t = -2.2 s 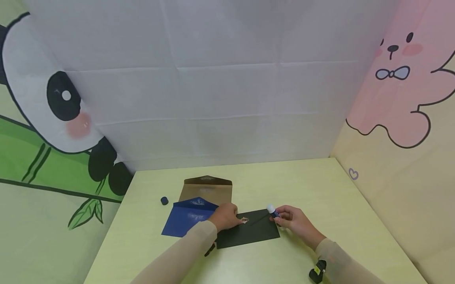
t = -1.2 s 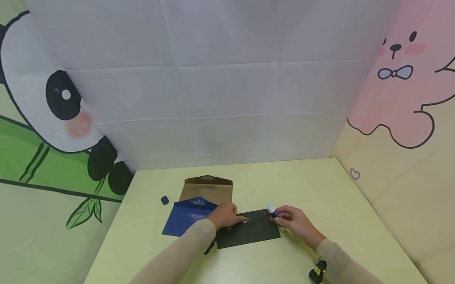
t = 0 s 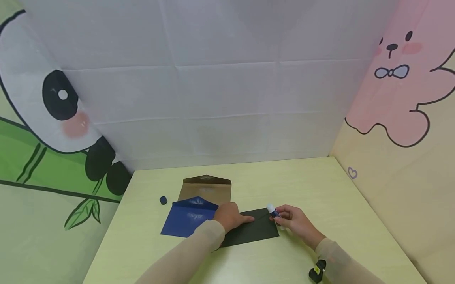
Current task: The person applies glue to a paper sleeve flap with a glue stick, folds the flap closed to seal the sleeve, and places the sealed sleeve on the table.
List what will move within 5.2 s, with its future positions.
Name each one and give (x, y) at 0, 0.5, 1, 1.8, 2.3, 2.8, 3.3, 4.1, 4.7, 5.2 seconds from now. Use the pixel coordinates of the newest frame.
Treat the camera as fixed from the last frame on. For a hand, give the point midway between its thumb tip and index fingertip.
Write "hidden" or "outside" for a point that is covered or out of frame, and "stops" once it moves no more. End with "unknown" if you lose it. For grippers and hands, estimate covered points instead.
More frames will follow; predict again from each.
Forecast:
left hand: (239, 219) (236, 220) (234, 221) (231, 220) (233, 220) (239, 220) (236, 220) (228, 219) (228, 218) (233, 217)

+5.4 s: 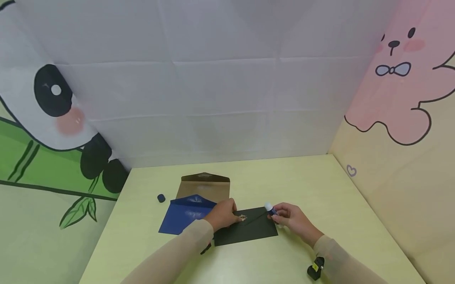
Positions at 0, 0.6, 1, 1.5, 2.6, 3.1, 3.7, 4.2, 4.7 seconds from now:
black paper envelope: (245, 226) (244, 227) (246, 229) (251, 225) (258, 193) stops
blue paper envelope: (187, 216) (187, 216) (187, 216) (187, 216) (187, 216) (187, 216) (187, 216) (187, 216) (196, 219)
left hand: (233, 216) (232, 219) (232, 221) (238, 211) (242, 193) (244, 194) (225, 185) (177, 194) (173, 203)

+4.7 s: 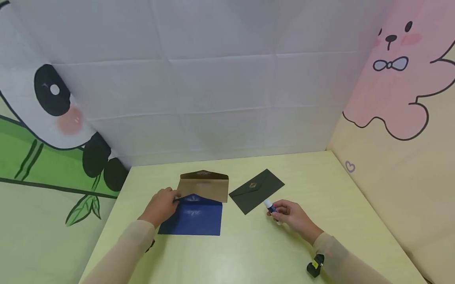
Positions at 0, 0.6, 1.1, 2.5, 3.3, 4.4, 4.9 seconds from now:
blue paper envelope: (192, 216) (197, 220) (221, 221) (235, 218) (232, 214) (225, 218) (220, 219)
blue and white glue stick: (272, 209) (272, 209) (273, 209) (271, 209) (260, 200) (234, 203) (231, 204)
left hand: (174, 200) (175, 204) (196, 204) (219, 209) (221, 214) (216, 221) (215, 222)
right hand: (265, 210) (265, 211) (265, 211) (264, 211) (249, 200) (225, 207) (224, 208)

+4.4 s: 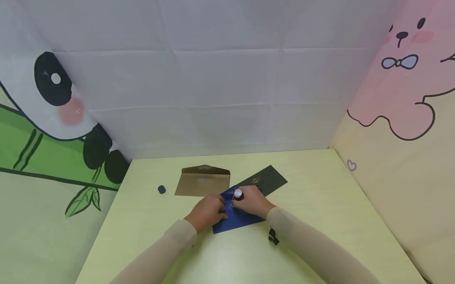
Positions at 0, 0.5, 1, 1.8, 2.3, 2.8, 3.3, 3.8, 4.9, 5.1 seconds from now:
blue and white glue stick: (237, 197) (235, 198) (239, 198) (245, 196) (247, 196) (247, 193) (234, 197) (231, 198) (240, 197) (242, 197)
right hand: (229, 202) (228, 203) (231, 203) (238, 202) (240, 201) (237, 198) (226, 202) (225, 204) (232, 202) (234, 202)

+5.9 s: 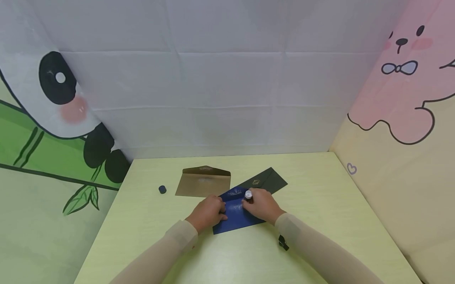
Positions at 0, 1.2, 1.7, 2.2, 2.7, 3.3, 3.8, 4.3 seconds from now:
blue and white glue stick: (248, 197) (234, 199) (235, 200) (238, 199) (240, 199) (243, 198) (245, 198) (253, 198)
right hand: (239, 202) (226, 204) (227, 205) (230, 205) (232, 204) (235, 203) (237, 203) (242, 201)

